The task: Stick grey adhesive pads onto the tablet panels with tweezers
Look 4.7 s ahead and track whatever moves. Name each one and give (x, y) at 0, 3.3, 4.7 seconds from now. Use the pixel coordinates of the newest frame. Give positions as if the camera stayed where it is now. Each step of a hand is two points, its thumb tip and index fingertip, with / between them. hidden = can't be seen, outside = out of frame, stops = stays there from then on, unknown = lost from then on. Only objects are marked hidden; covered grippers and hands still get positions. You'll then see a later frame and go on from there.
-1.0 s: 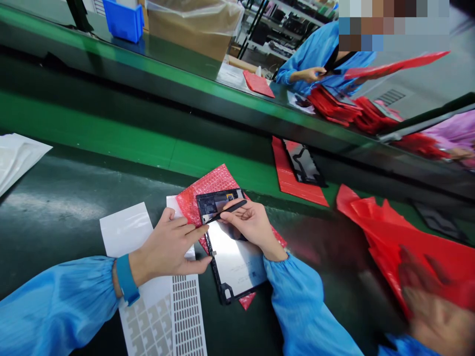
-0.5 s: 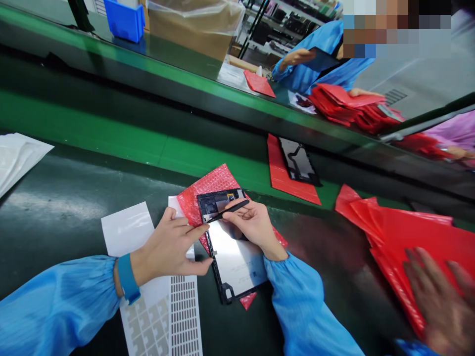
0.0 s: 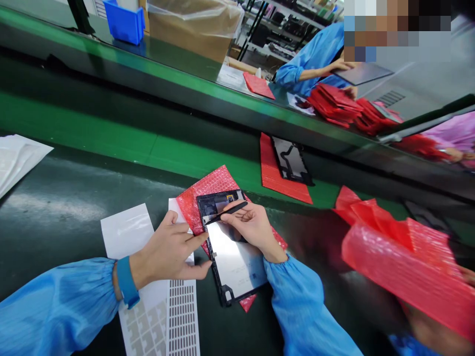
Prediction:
black tweezers: (228, 211) hidden (171, 296)
tablet panel with flex cable: (292, 160) (314, 311) (246, 249)
red bubble-wrap bag: (281, 176) (294, 282) (221, 251)
wide sheet of grey adhesive pads: (141, 288) (141, 288) (136, 315)
left hand: (209, 258)/(208, 235) (318, 334)/(282, 315) (131, 314)/(110, 235)
right hand: (220, 217)/(223, 213) (441, 332)/(408, 207) (156, 307)/(153, 294)

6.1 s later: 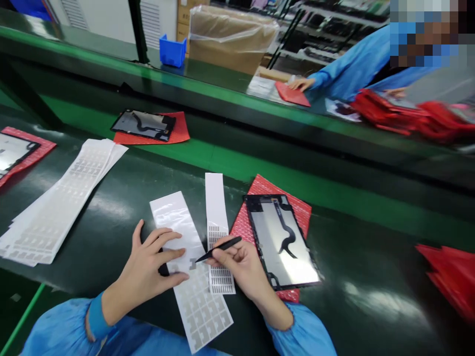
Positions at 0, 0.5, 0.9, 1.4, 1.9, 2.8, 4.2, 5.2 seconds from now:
black tweezers: (220, 249) (282, 205) (280, 205) (280, 205) (279, 205) (289, 202) (249, 222) (282, 207)
wide sheet of grey adhesive pads: (189, 271) (195, 259) stops
narrow sheet of grey adhesive strips: (218, 233) (218, 233) (218, 233) (218, 233) (218, 233) (218, 233) (221, 235) (226, 240)
small grey adhesive pad: (193, 263) (259, 213) (257, 217) (256, 217) (257, 217) (258, 213) hidden hidden
left hand: (185, 272)/(182, 254) (251, 231)/(253, 229) (252, 228)/(259, 224) (253, 228)/(258, 224) (253, 228)/(254, 227) (260, 231)/(259, 215) (229, 237)/(222, 230) (259, 231)/(261, 233)
right hand: (216, 248)/(216, 247) (279, 203)/(287, 186) (275, 205)/(284, 187) (273, 204)/(282, 188) (273, 205)/(282, 187) (286, 201)/(285, 189) (241, 225)/(242, 221) (277, 209)/(277, 207)

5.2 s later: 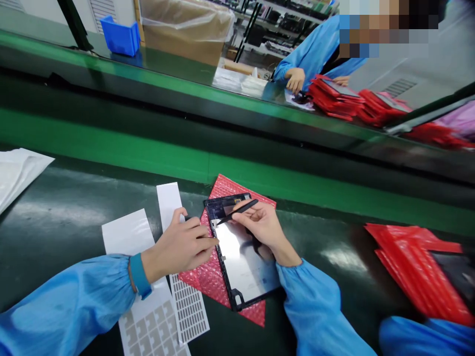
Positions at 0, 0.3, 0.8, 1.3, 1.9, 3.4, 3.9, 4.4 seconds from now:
black tweezers: (238, 211) (237, 215) (237, 215) (236, 215) (237, 214) (284, 240) hidden hidden
tablet panel with flex cable: (243, 251) (243, 251) (243, 251) (243, 251) (243, 251) (244, 236) (253, 219) (236, 152)
red bubble-wrap bag: (217, 265) (217, 265) (217, 265) (217, 265) (217, 265) (216, 266) (213, 250) (179, 143)
left hand: (215, 243)/(219, 243) (213, 246)/(218, 243) (213, 246)/(218, 242) (214, 244)/(218, 238) (213, 244)/(216, 233) (214, 254)/(200, 240) (213, 239)/(210, 230) (218, 243)/(207, 242)
right hand: (232, 214)/(235, 211) (230, 219)/(232, 215) (228, 219)/(231, 216) (228, 220)/(231, 217) (228, 217)/(232, 214) (263, 237)/(270, 247) (261, 222)/(264, 230) (217, 155)/(227, 166)

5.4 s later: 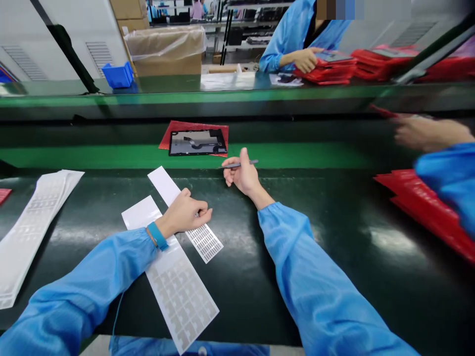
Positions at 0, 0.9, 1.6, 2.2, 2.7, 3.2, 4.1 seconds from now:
black tweezers: (240, 164) (210, 180) (211, 191) (211, 191) (211, 191) (211, 191) (240, 171)
left hand: (212, 209)/(198, 217) (205, 185)/(189, 191) (149, 152)/(144, 161) (128, 154)/(127, 164) (137, 158)/(128, 162) (130, 157)/(127, 168) (128, 163)/(120, 176)
right hand: (245, 146)/(224, 165) (215, 177)/(207, 171) (221, 165)/(220, 150) (250, 168)/(246, 170) (251, 168)/(247, 171) (236, 160)/(245, 171) (235, 170)/(237, 166)

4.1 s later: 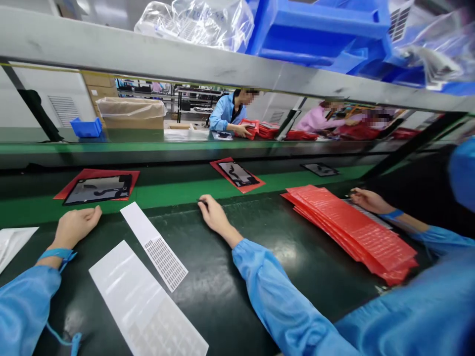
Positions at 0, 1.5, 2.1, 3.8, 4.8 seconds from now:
black tweezers: (203, 204) hidden hidden (187, 235) (164, 268)
tablet panel with flex cable: (237, 174) (225, 173) (225, 254) (207, 253) (207, 253)
red bubble-wrap bag: (237, 180) (214, 171) (242, 266) (209, 252) (209, 252)
wide sheet of grey adhesive pads: (142, 307) (142, 307) (142, 307) (142, 307) (154, 285)
left hand: (98, 209)/(86, 225) (105, 210)/(87, 219) (109, 212)/(96, 228) (147, 303)/(146, 275) (147, 297)/(141, 278)
right hand: (199, 204)/(200, 200) (232, 176)/(232, 179) (226, 214)/(230, 212) (185, 238)/(179, 231) (153, 274)/(152, 269)

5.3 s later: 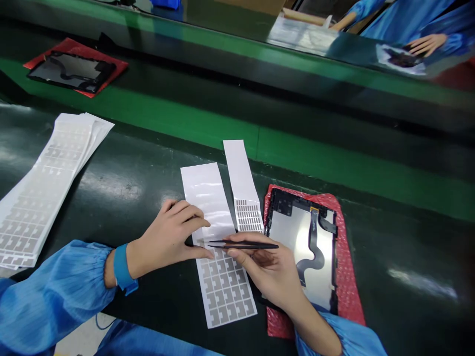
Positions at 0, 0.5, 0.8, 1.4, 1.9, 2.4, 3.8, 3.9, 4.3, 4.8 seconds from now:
black tweezers: (242, 244) (236, 242) (237, 242) (234, 242) (334, 214) (323, 212) (319, 212) (318, 212) (318, 211) (327, 211)
small grey adhesive pad: hidden hidden hidden (201, 245) (289, 218) (284, 216) (282, 216) (282, 215) (280, 216) (280, 212)
left hand: (214, 258)/(208, 230) (212, 250)/(210, 237) (212, 250)/(210, 237) (212, 250)/(210, 235) (259, 253)/(260, 245) (274, 237)/(279, 234) (291, 246)/(282, 221) (291, 246)/(283, 220) (288, 252)/(286, 218) (284, 246)/(282, 219)
right hand: (229, 247)/(228, 238) (226, 244)/(226, 236) (227, 245)/(226, 236) (223, 245)/(224, 240) (330, 216)/(346, 199) (317, 211)/(343, 191) (311, 211)/(336, 192) (311, 211)/(336, 192) (309, 210)/(334, 193) (321, 209)/(329, 196)

